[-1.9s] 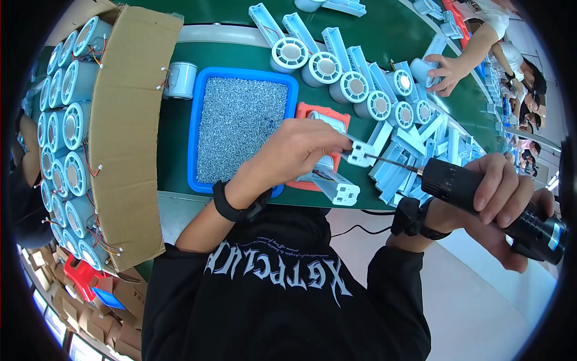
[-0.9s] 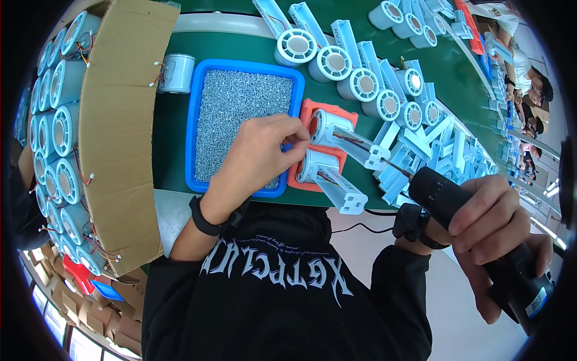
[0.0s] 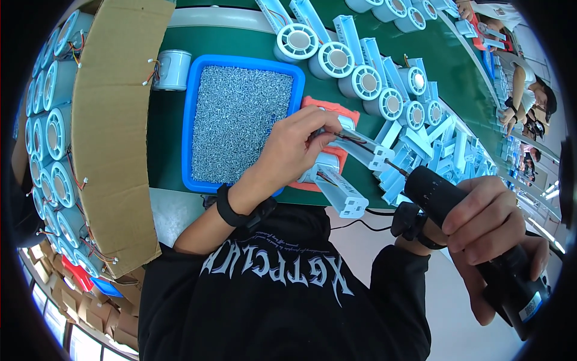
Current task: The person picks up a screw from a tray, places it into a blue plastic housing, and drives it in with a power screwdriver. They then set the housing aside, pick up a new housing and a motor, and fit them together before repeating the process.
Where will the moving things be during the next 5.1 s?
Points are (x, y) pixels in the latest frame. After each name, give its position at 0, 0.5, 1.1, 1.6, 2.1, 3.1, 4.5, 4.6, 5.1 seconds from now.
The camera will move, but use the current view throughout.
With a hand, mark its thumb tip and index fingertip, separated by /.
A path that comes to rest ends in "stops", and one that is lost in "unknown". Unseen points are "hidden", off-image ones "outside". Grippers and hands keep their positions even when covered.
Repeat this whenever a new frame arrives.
black power screwdriver: (471, 233) (491, 229) (497, 230) (499, 243) (498, 257) (497, 242) (482, 255) (481, 248) (476, 240)
left hand: (328, 138)/(336, 128) (331, 141)/(336, 131) (329, 139)/(337, 134) (331, 135)/(336, 128) (330, 140)/(335, 134) (331, 134)/(338, 129) (321, 127)/(337, 119) (333, 135)/(344, 126) (328, 141)/(333, 130)
right hand: (464, 327)/(530, 278) (500, 310)/(542, 263) (496, 294)/(543, 236) (491, 306)/(542, 245) (482, 317)/(536, 256) (491, 303)/(543, 240) (460, 338)/(537, 290) (464, 333)/(541, 280) (464, 331)/(533, 279)

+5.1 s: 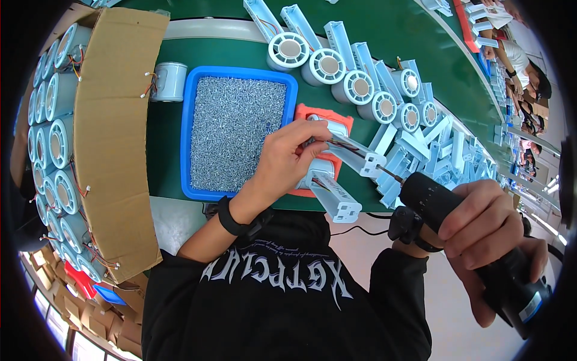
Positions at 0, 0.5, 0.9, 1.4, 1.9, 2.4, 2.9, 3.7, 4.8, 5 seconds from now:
black power screwdriver: (471, 239) (469, 238) (470, 239) (468, 236) (477, 211) (493, 220) (493, 232) (494, 236) (465, 234) (473, 236)
light blue fan housing with handle: (346, 150) (346, 149) (350, 149) (350, 149) (350, 146) (345, 145) (341, 144) (332, 145) (338, 141) (338, 141)
left hand: (322, 147)/(326, 135) (322, 144)/(328, 134) (325, 145)/(331, 136) (324, 145)/(330, 135) (324, 142)/(328, 133) (321, 149)/(329, 144) (323, 156)/(331, 153) (315, 152)/(326, 148) (270, 147)/(268, 145) (295, 148)/(297, 145)
right hand: (463, 332)/(532, 276) (463, 333)/(524, 286) (464, 334)/(522, 284) (469, 328)/(522, 276) (487, 304)/(537, 224) (501, 290)/(546, 230) (495, 301)/(547, 235) (500, 303)/(549, 249) (464, 332)/(538, 273) (465, 330)/(538, 274)

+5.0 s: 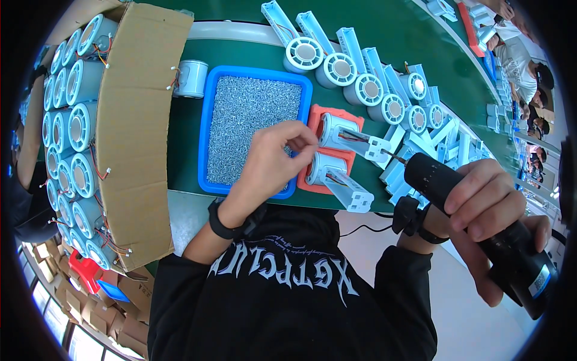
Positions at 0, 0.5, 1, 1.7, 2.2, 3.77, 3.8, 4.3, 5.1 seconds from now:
black power screwdriver: (476, 218) (484, 214) (487, 212) (484, 212) (470, 216) (495, 204) (495, 205) (478, 217) (469, 219)
light blue fan housing with handle: (350, 140) (351, 141) (352, 143) (355, 144) (353, 140) (351, 143) (352, 144) (352, 146) (357, 151)
left hand: (309, 145)/(311, 143) (329, 139)/(331, 131) (335, 140)/(338, 133) (333, 146)/(342, 134) (326, 139)/(329, 131) (330, 143)/(337, 138) (331, 144)/(339, 140) (329, 146)/(338, 131) (330, 152)/(344, 129)
right hand: (474, 315)/(541, 245) (492, 308)/(538, 247) (502, 301)/(540, 237) (499, 303)/(542, 235) (475, 315)/(532, 253) (525, 274)/(546, 221) (525, 274)/(545, 220) (501, 303)/(536, 239) (483, 304)/(523, 255)

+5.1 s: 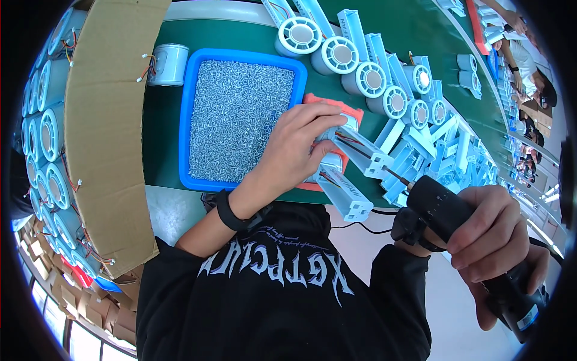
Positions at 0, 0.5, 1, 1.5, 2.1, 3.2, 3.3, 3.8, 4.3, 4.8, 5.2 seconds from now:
black power screwdriver: (473, 242) (476, 229) (490, 227) (351, 162) (350, 160) (333, 171) (338, 167) (355, 151) (359, 165) (351, 161) (356, 177)
light blue fan housing with handle: (354, 146) (355, 146) (355, 134) (314, 98) outside outside outside hidden hidden hidden hidden
light blue fan housing with handle: (338, 187) (338, 187) (338, 187) (305, 134) outside outside outside hidden hidden hidden hidden
light blue fan housing with handle: (290, 27) (290, 27) (290, 27) (290, 27) (290, 27) (290, 27) (290, 27) (290, 27) (294, 20) (283, 7) (351, 112)
left hand: (325, 145)/(342, 122) (326, 146)/(342, 124) (315, 173)/(339, 145) (312, 138)/(306, 102) outside outside outside outside (312, 49)/(290, 11) (297, 43)/(288, 8) (316, 143)/(330, 126)
right hand: (474, 325)/(521, 293) (482, 318)/(526, 273) (525, 248)/(528, 197) (336, 172)/(348, 145) (338, 178)/(353, 148) (332, 191)/(335, 158) (336, 186)/(344, 153) (346, 164)/(378, 132) (351, 172)/(386, 140) (341, 171)/(372, 135) (415, 168)/(434, 142)

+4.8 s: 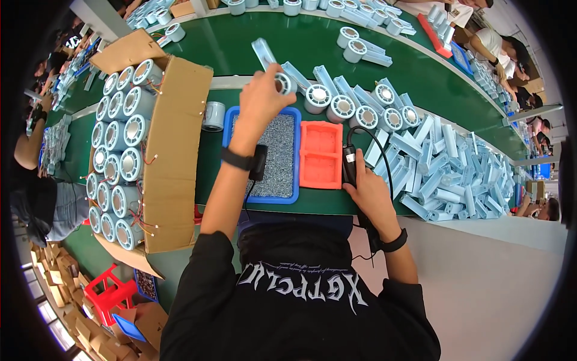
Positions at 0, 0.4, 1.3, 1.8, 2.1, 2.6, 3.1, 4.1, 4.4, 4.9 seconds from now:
black power screwdriver: (352, 176) (357, 186) (357, 186) (357, 186) (357, 186) (357, 186) (357, 186) (357, 186) (357, 186) (366, 188)
light blue fan housing with handle: (276, 74) (328, 125) (330, 132) (332, 130) (328, 129) (331, 130) (336, 129) (326, 130) stops
light blue fan housing with handle: (408, 113) (408, 113) (450, 107) (346, 158) (333, 158) (327, 164) stops
left hand: (289, 95)/(279, 74) (313, 154)/(315, 135) (323, 151)/(320, 130) (320, 148)/(325, 127) (316, 145)/(322, 130) (319, 142)/(324, 130) (324, 143)/(330, 129) (296, 138)/(301, 126) (275, 165)/(272, 157) (275, 164)/(273, 160)
right hand: (347, 188)/(362, 151) (397, 157)/(402, 131) (434, 130)/(449, 114) (327, 176)/(349, 162) (315, 186)/(329, 162) (320, 196)/(315, 177) unknown

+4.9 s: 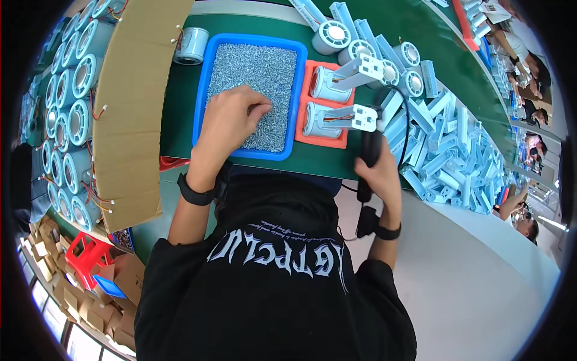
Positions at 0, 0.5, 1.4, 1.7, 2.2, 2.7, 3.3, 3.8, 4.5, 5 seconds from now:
black power screwdriver: (370, 153) (524, 238) (510, 181) (503, 168) (474, 159) (459, 158) (452, 151) (487, 176) (493, 165) (475, 174)
light blue fan housing with handle: (336, 120) (336, 120) (346, 126) (347, 127) (341, 125) (341, 125) (344, 128) (347, 129) (348, 130) (340, 124)
left hand: (266, 109)/(265, 105) (296, 112)/(301, 104) (325, 128)/(329, 122) (337, 130)/(341, 122) (293, 121)/(296, 111) (273, 114)/(273, 111) (315, 116)/(320, 108) (326, 120)/(330, 112) (329, 131)/(334, 125) (290, 114)/(294, 102)

